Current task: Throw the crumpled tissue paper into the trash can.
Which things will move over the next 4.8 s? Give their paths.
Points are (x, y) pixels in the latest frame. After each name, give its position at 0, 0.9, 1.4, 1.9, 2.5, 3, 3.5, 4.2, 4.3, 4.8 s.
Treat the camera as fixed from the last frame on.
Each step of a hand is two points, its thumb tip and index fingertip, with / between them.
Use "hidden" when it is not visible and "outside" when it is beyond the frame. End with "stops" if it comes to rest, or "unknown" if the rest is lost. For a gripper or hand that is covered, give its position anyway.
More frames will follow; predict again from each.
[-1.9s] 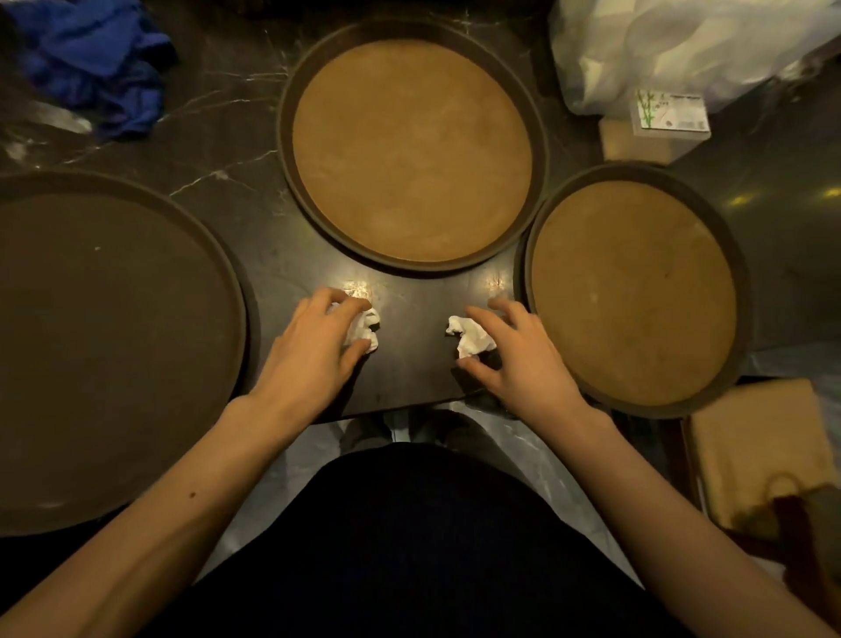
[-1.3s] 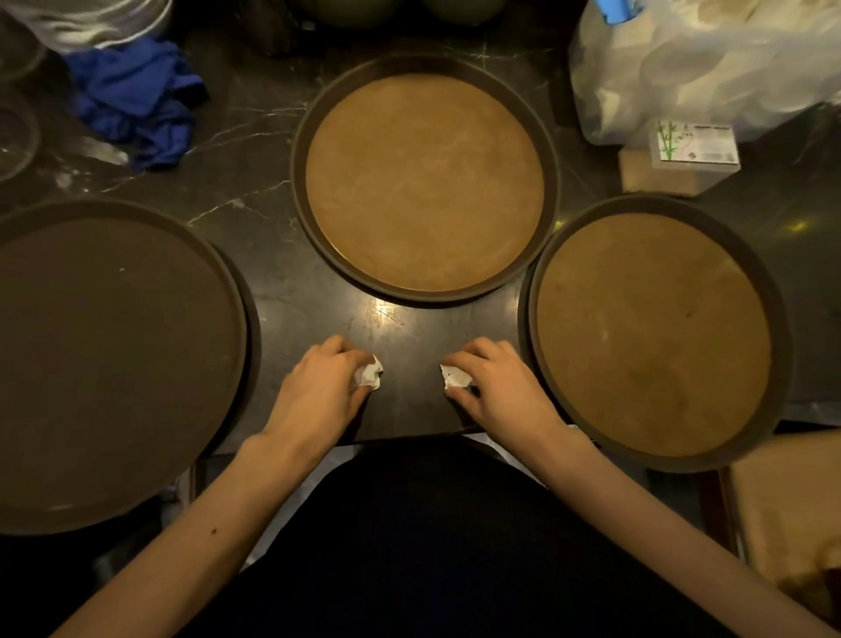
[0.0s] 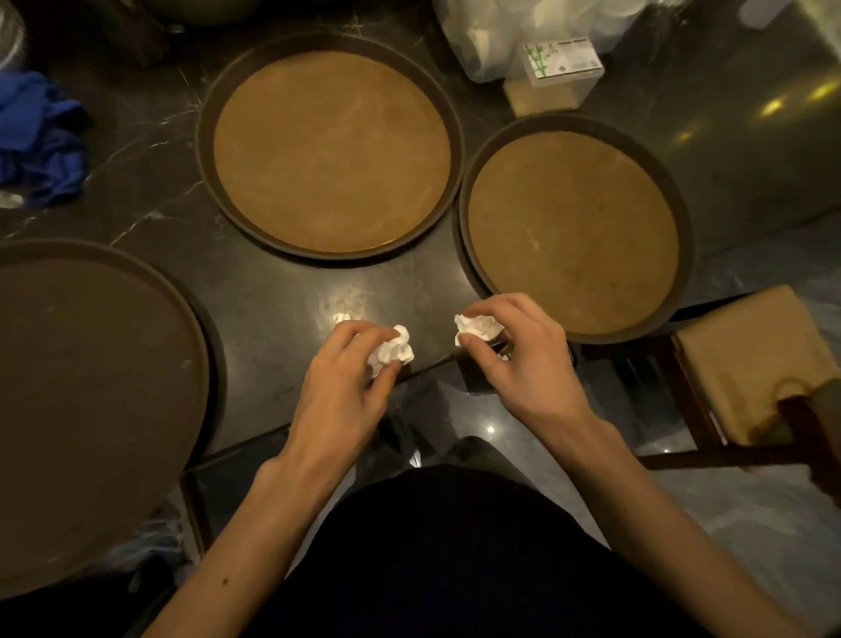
crumpled white tissue: (390, 350) outside outside (794, 433) (694, 404) (576, 378) (535, 364) hidden hidden hidden
smaller crumpled white tissue: (478, 329) outside outside (819, 449) (725, 385) (606, 368) (562, 360) (559, 352) stops
left hand: (402, 364)/(402, 337) outside outside (812, 448)/(794, 421) (712, 403)/(688, 388) (585, 370)/(568, 370) (542, 359)/(529, 359) (546, 359)/(536, 364) (548, 360)/(543, 364) (621, 369)/(605, 366)
right hand: (471, 336)/(470, 316) outside outside (831, 458)/(829, 441) (735, 392)/(729, 378) (614, 365)/(613, 363) (568, 356)/(568, 357) (566, 360)/(564, 359) (571, 361)/(569, 361) (637, 371)/(630, 362)

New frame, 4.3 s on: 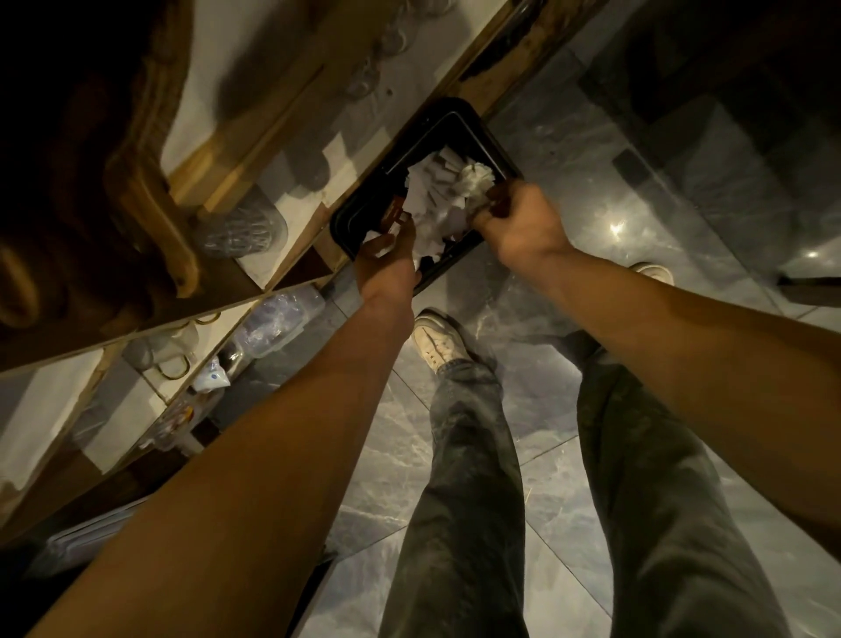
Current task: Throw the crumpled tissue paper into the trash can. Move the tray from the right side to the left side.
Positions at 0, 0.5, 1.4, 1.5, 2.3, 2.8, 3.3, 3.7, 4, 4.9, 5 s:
left hand: (411, 231)/(411, 242) (445, 263)/(426, 254) unknown
right hand: (471, 210)/(484, 201) (539, 230)/(539, 193) unknown

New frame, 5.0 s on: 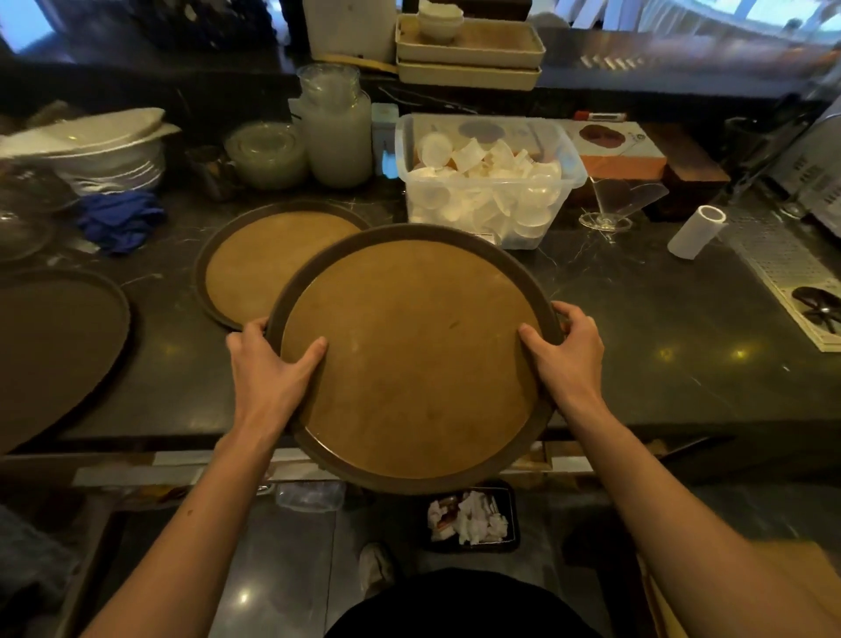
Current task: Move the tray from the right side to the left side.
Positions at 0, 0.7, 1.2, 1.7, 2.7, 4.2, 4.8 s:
round brown-lined tray: (413, 357) (159, 518) outside outside outside outside outside
left hand: (325, 338)/(268, 315) outside outside outside outside outside outside
right hand: (523, 322)/(550, 300) (291, 367)/(315, 312) outside/(45, 355) (47, 410)/(89, 358) (81, 320)/(124, 292) (88, 316)/(135, 290) (127, 305)/(150, 284)

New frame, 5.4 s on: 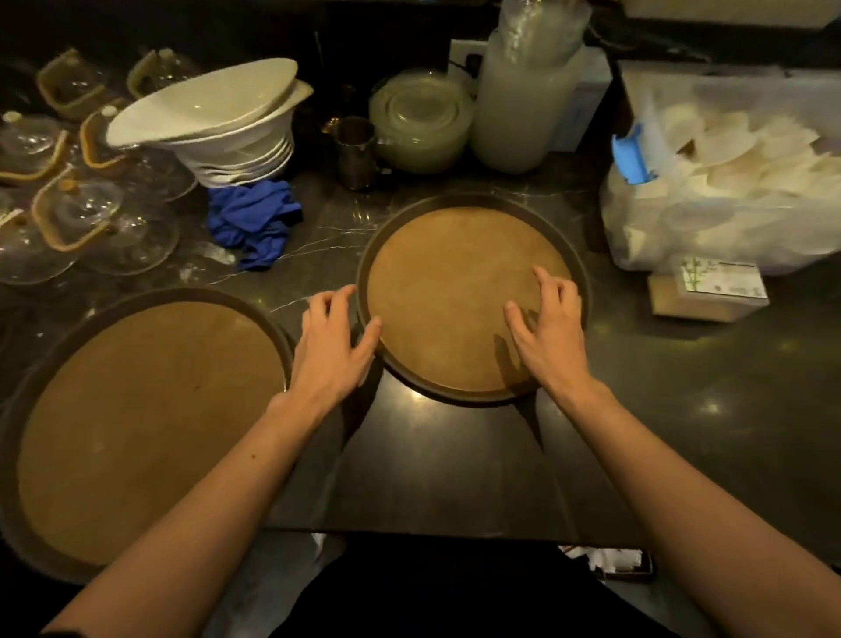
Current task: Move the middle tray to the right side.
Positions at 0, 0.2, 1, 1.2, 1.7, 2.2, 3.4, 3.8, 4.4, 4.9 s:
round tan-lined tray: (470, 297) (473, 297) (467, 304) (471, 316) (456, 324) (297, 399) (178, 424) stops
left hand: (380, 319)/(355, 284) (403, 302)/(366, 270) (407, 299)/(353, 276) (406, 301)/(349, 282) (371, 313)/(302, 285) (145, 420)/(60, 390) outside outside outside (35, 487)/(10, 499)
right hand: (512, 303)/(538, 268) (554, 283)/(583, 250) (560, 279)/(583, 262) (569, 284)/(595, 267) (580, 295)/(610, 268) (420, 361)/(464, 316) (258, 379)/(285, 338) (263, 385)/(287, 336) (258, 374)/(284, 334) (241, 383)/(292, 366)

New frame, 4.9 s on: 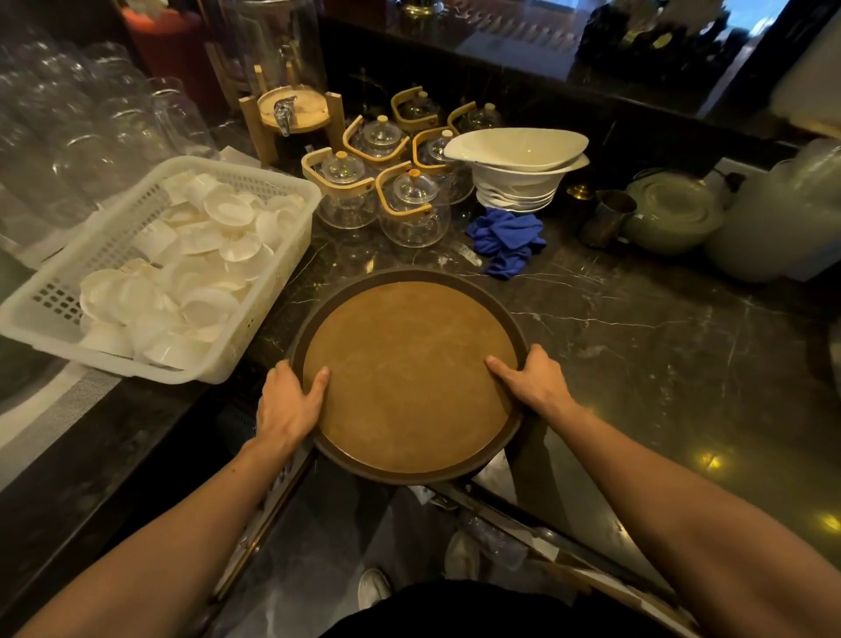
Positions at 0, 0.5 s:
left hand: (326, 367)/(294, 369) (300, 366)/(278, 359)
right hand: (487, 357)/(520, 362) (501, 368)/(541, 355)

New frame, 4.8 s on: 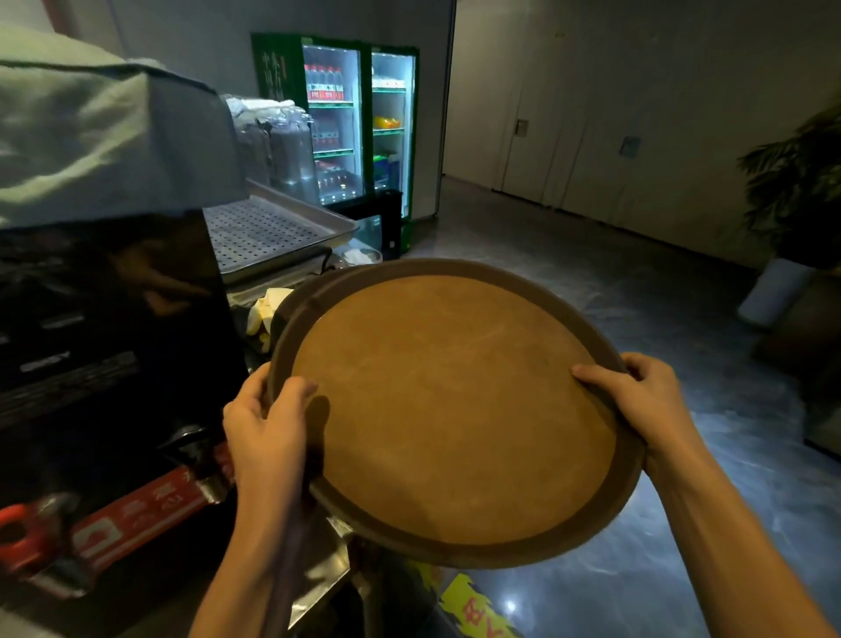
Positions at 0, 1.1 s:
round tan-lined tray: (455, 410) (415, 335)
left hand: (309, 370)/(304, 350) (325, 329)/(313, 356)
right hand: (567, 356)/(589, 353) (473, 286)/(480, 298)

